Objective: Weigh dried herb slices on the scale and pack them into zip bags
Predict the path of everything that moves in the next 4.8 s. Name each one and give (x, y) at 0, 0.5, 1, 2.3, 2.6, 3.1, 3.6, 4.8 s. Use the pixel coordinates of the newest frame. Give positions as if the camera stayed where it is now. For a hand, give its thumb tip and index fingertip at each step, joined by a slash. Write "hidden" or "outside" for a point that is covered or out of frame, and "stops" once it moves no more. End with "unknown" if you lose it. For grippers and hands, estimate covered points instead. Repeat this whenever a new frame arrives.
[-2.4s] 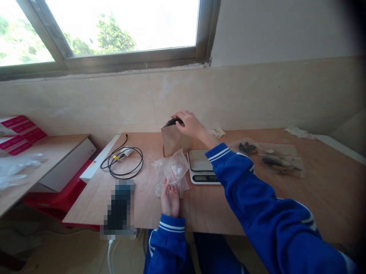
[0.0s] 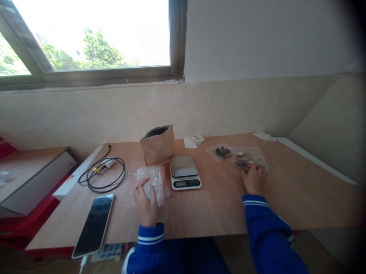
zip bag of dark and pale herb slices: (246, 164) (203, 191) hidden (191, 184) (196, 185) (183, 183) (183, 194) (192, 194)
left hand: (152, 186)/(149, 179) (194, 198)/(185, 178) unknown
right hand: (244, 168)/(246, 167) (216, 189)/(214, 186) (203, 184)/(203, 185) (193, 188)/(190, 190) (199, 185)/(195, 186) (190, 193)/(184, 195) (192, 196)/(192, 202) (205, 192)/(210, 200)

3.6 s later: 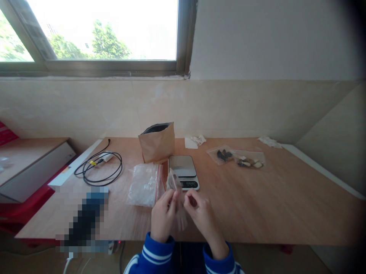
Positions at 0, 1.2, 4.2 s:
zip bag of dark and pale herb slices: (176, 196) (184, 198) (158, 180)
left hand: (177, 194)/(176, 206) (168, 191)/(166, 206) (155, 173)/(161, 170)
right hand: (187, 198)/(186, 204) (201, 195)/(206, 204) (157, 176)/(159, 167)

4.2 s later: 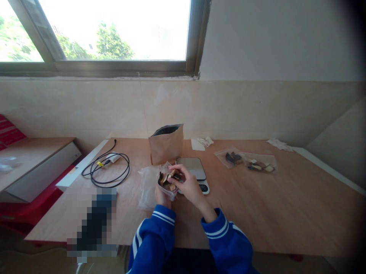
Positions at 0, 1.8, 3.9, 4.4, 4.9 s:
handful of dried herb slices: (173, 175) (164, 134) hidden hidden hidden
right hand: (169, 179)/(170, 170) (160, 136)/(160, 129) (166, 185)/(164, 169) (166, 186)/(163, 180) (167, 185)/(163, 181)

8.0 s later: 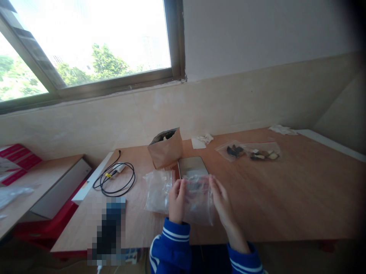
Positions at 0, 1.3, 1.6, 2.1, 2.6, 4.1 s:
zip bag of dark and pale herb slices: (197, 198) (158, 191) (158, 191) (158, 191) (158, 191) hidden
zip bag of dark herb slices: (234, 151) (234, 151) (234, 151) (232, 156) (229, 161) (198, 193)
left hand: (186, 181)/(189, 183) (153, 192)/(149, 186) (154, 193)/(136, 189) (163, 205)/(164, 193) (160, 195)/(160, 188) (200, 210)/(197, 199)
right hand: (209, 180)/(202, 177) (213, 183)/(208, 185) (228, 184)/(224, 185) unknown

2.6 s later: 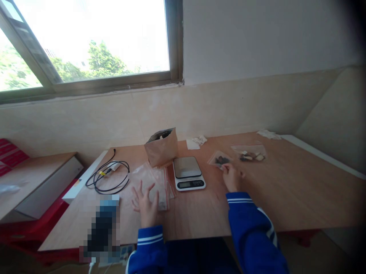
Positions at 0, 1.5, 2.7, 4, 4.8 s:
zip bag of dark herb slices: (221, 161) (193, 188) (189, 198) (184, 197) (187, 195)
left hand: (155, 192)/(155, 186) (193, 203)/(191, 195) (170, 194)/(171, 206) unknown
right hand: (227, 165)/(227, 166) (189, 192)/(187, 197) (201, 191)/(205, 201) (198, 195)/(191, 203) (186, 199)/(185, 189)

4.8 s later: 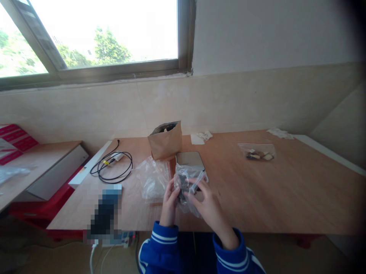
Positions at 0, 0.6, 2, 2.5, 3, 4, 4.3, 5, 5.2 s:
zip bag of dark herb slices: (189, 189) (190, 185) (162, 177) stops
handful of dark herb slices: hidden (194, 183) (167, 121) (165, 114) (161, 121) (166, 127) (164, 130) hidden hidden
left hand: (179, 188)/(177, 178) (181, 188)/(185, 180) (158, 185)/(160, 177) stops
right hand: (187, 192)/(186, 183) (195, 183)/(196, 177) (169, 121)/(170, 115) (166, 116)/(162, 111) (161, 123)/(161, 116) (164, 132)/(162, 124) (168, 136)/(159, 128) (170, 170)/(166, 175) (166, 177)/(164, 177)

